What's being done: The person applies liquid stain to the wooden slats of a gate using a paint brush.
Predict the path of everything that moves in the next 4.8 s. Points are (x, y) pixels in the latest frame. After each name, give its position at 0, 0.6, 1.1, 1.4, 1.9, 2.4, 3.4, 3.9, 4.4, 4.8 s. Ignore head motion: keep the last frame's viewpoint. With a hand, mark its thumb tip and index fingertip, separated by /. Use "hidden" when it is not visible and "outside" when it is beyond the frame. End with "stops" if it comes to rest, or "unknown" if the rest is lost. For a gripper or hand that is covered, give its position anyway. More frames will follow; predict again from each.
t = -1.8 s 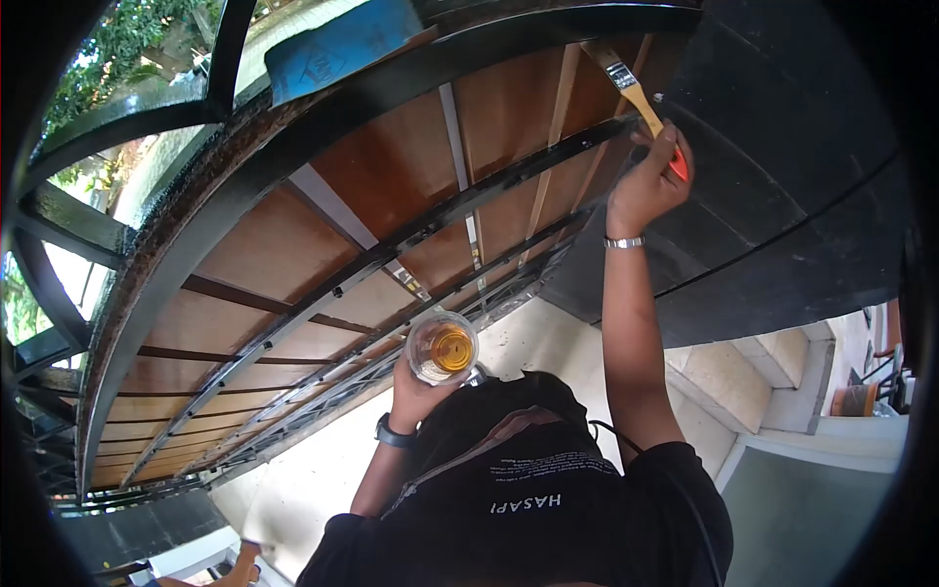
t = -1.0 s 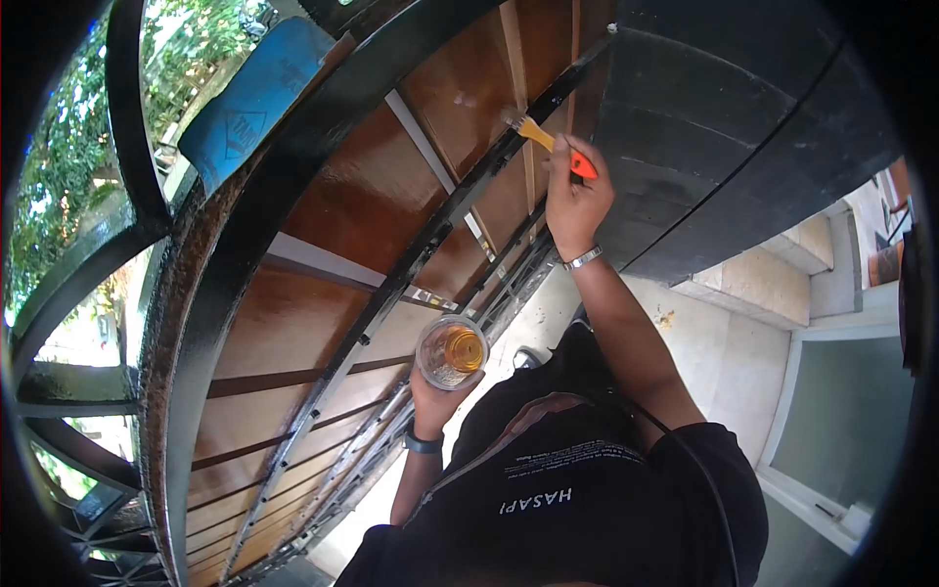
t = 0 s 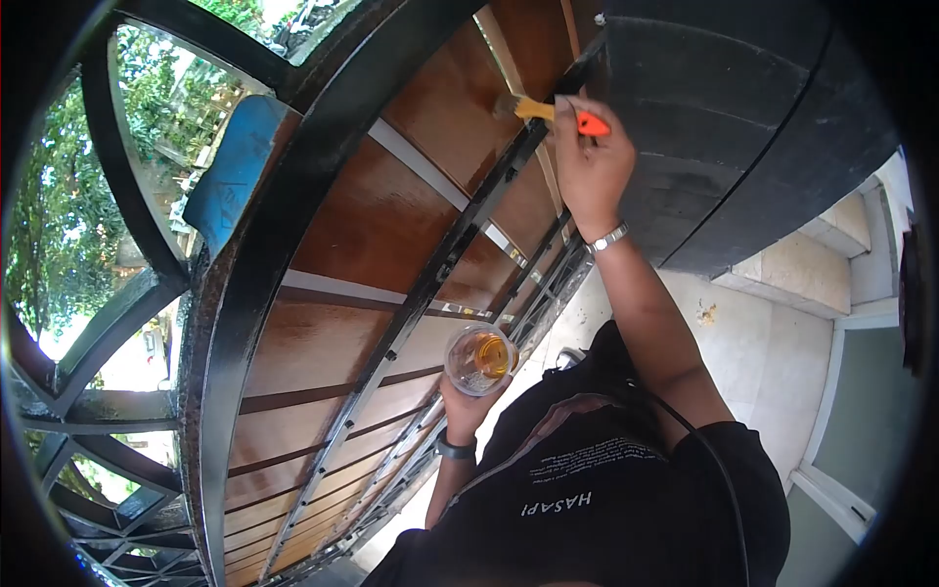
paint brush with orange-tipped wooden handle: (546, 112) (556, 110) (566, 53) (559, 115) (526, 99) (545, 158) (551, 111) (566, 116) (560, 132) (563, 118)
clear plastic cup of stain: (480, 360) (492, 366) (503, 364) (503, 364) (525, 362) (576, 397) (586, 401) (587, 397) (590, 389) (591, 386)
left hand: (511, 377)/(474, 336) (523, 385)/(484, 346) (534, 381)/(495, 345) (538, 382)/(494, 345) (563, 370)/(504, 346) (610, 391)/(553, 387) (623, 392)/(563, 393) (623, 387)/(566, 387) (626, 381)/(567, 379) (627, 378)/(568, 375)
right hand: (561, 104)/(564, 101) (590, 119)/(584, 116) (593, 61)/(591, 54) (593, 124)/(586, 118) (567, 124)/(540, 105) (572, 160)/(552, 156) (576, 121)/(556, 105) (589, 120)/(568, 108) (579, 134)/(560, 127) (579, 120)/(559, 112)

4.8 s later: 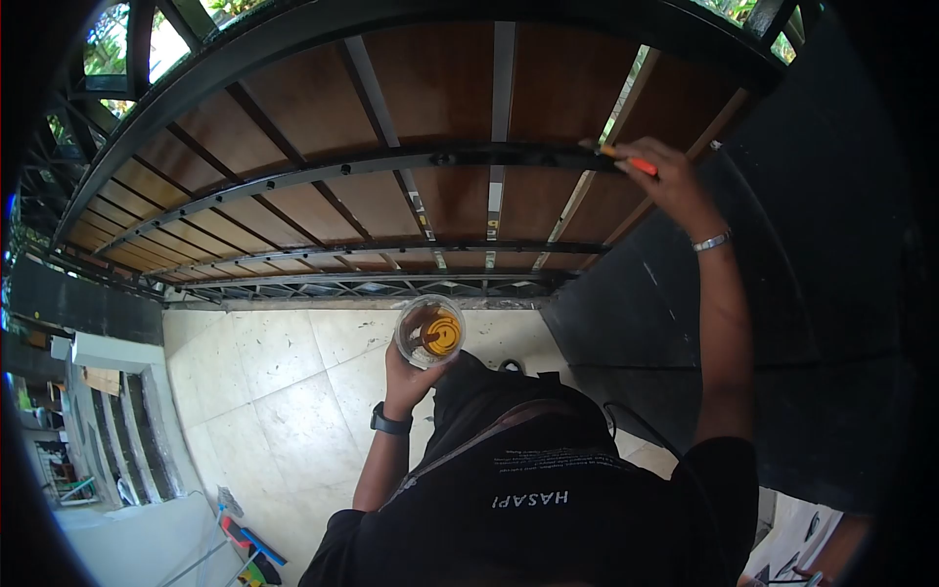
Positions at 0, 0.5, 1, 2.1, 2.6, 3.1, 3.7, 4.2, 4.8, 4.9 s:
paint brush with orange-tipped wooden handle: (615, 154) (585, 127) (590, 150) (607, 99) (661, 115) (608, 86) (611, 168) (589, 162) (522, 85) (517, 104)
clear plastic cup of stain: (430, 332) (428, 333) (433, 340) (446, 333) (437, 338) (443, 338) (452, 342) (449, 344) (417, 337) (414, 334)
left hand: (457, 357)/(426, 306) (456, 357)/(423, 310) (461, 363)/(426, 315) (471, 361)/(440, 308) (465, 364)/(431, 313) (471, 363)/(439, 312) (476, 366)/(448, 318) (472, 368)/(443, 317) (445, 361)/(411, 313) (441, 358)/(408, 310)
right hand: (623, 167)/(618, 149) (592, 147)/(589, 128) (601, 157)/(600, 141) (620, 124)/(625, 103) (648, 133)/(662, 121) (595, 112)/(608, 100) (617, 201)/(613, 180) (594, 194)/(590, 178) (524, 118)/(521, 96) (520, 143)/(516, 126)

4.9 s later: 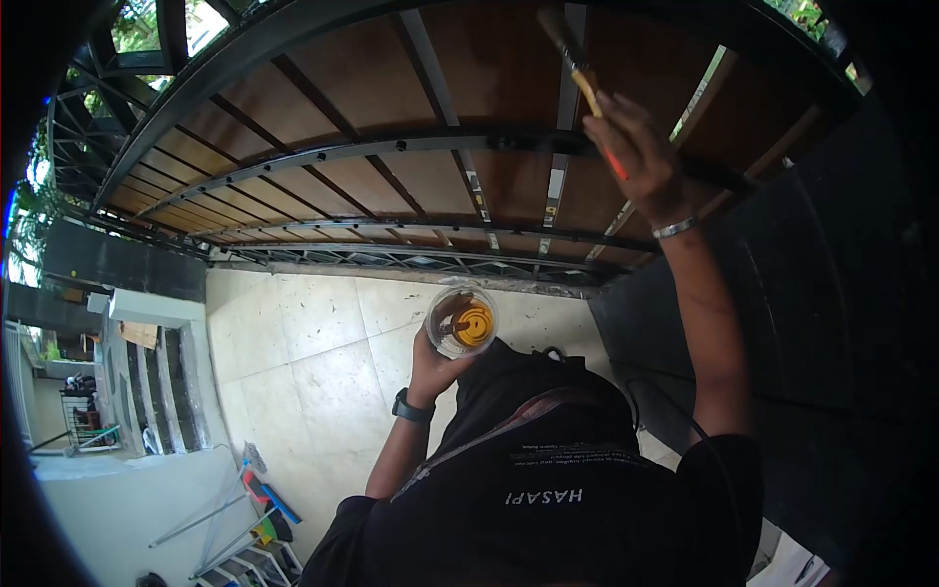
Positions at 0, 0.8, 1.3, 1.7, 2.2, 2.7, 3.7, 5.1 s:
paint brush with orange-tipped wooden handle: (588, 94) (610, 116) (639, 78) (630, 74) (630, 68) (605, 123) (596, 124) (382, 105)
clear plastic cup of stain: (461, 323) (473, 329) (478, 344) (494, 337) (492, 338) (494, 338) (478, 320) (342, 221)
left hand: (486, 350)/(457, 297) (500, 355)/(471, 304) (503, 370)/(474, 319) (519, 366)/(494, 311) (518, 368)/(492, 313) (520, 365)/(493, 312) (503, 350)/(477, 295) (339, 247)/(343, 206)
right hand: (590, 137)/(587, 118) (610, 143)/(618, 130) (643, 102)/(652, 91) (631, 92)/(634, 79) (630, 78)/(628, 71) (607, 122)/(611, 118) (604, 124)/(607, 120) (384, 107)/(386, 96)

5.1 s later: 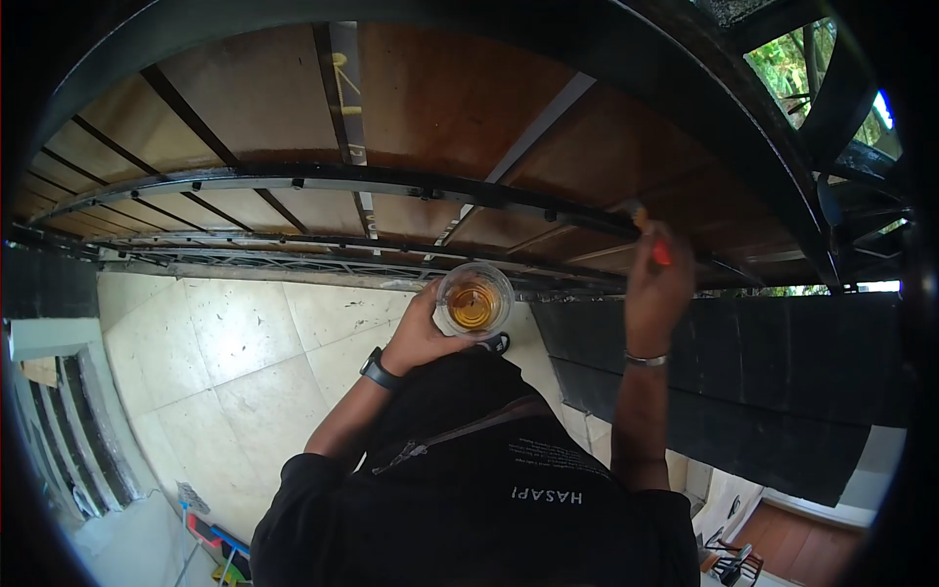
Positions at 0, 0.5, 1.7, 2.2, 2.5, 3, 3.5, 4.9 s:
paint brush with orange-tipped wooden handle: (646, 226) (639, 231) (503, 453) (449, 341) (459, 319) (509, 347) (515, 355) (538, 344)
clear plastic cup of stain: (475, 301) (462, 315) (439, 359) (430, 309) (435, 293) (454, 284) (469, 295) (482, 289)
left hand: (479, 338)/(471, 279) (466, 353)/(463, 291) (428, 392)/(434, 324) (421, 337)/(434, 269) (427, 324)/(437, 255) (444, 322)/(457, 258) (454, 329)/(471, 267) (469, 325)/(481, 261)
right hand: (651, 233)/(659, 223) (648, 233)/(654, 224) (510, 475)/(528, 470) (457, 353)/(472, 343) (470, 330)/(484, 321) (531, 366)/(539, 361) (534, 377)/(541, 373) (571, 369)/(561, 355)

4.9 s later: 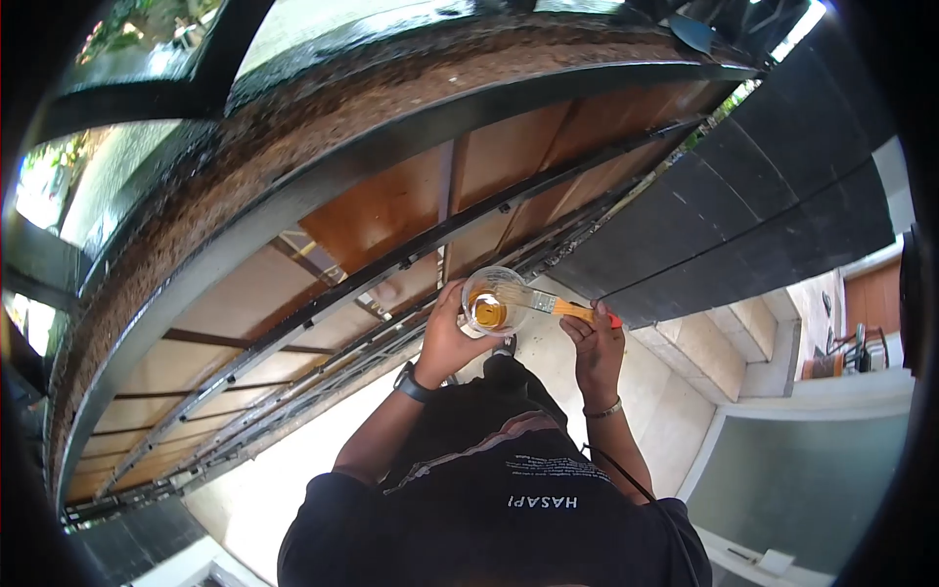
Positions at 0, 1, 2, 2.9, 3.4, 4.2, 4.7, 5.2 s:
paint brush with orange-tipped wooden handle: (566, 308) (653, 153) (691, 111) (689, 112) (638, 146) (671, 115) (683, 117) (683, 136)
clear plastic cup of stain: (496, 301) (517, 281) hidden (530, 272) (534, 272) (525, 281) (526, 280) (545, 258)
left hand: (506, 334)/(480, 282) (539, 308)/(512, 262) unknown
right hand: (604, 308)/(589, 303) (657, 165)/(662, 158) (686, 122)/(699, 114) (680, 123)/(693, 117) (633, 142)/(637, 137) (669, 114)/(672, 110) (690, 119)/(690, 114) (693, 152)/(698, 149)

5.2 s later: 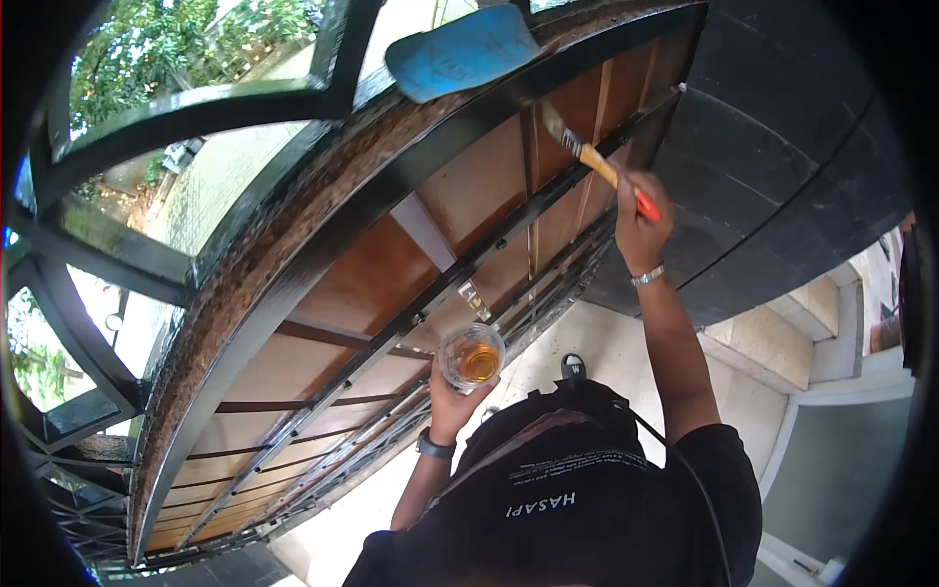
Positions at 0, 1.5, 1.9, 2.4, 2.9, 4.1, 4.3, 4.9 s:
paint brush with orange-tipped wooden handle: (599, 163) (632, 106) (623, 101) (665, 166) (570, 217) (564, 508) (617, 536) (711, 423)
clear plastic cup of stain: (471, 357) (525, 327) (491, 341) (463, 351) (427, 390) (529, 564) (550, 578) (624, 496)
left hand: (496, 379)/(465, 341) (554, 344)/(512, 314) (517, 362)/(478, 326) (484, 377)/(440, 337) (458, 411)/(405, 386) (562, 560)/(505, 571) (580, 575)/(527, 583) (652, 501)/(596, 497)
right hand: (620, 180)/(625, 173) (631, 118)/(637, 106) (625, 106)/(630, 94) (670, 179)/(673, 170) (604, 233)/(600, 233) (614, 482)/(588, 481) (643, 521)/(636, 524) (747, 407)/(735, 396)

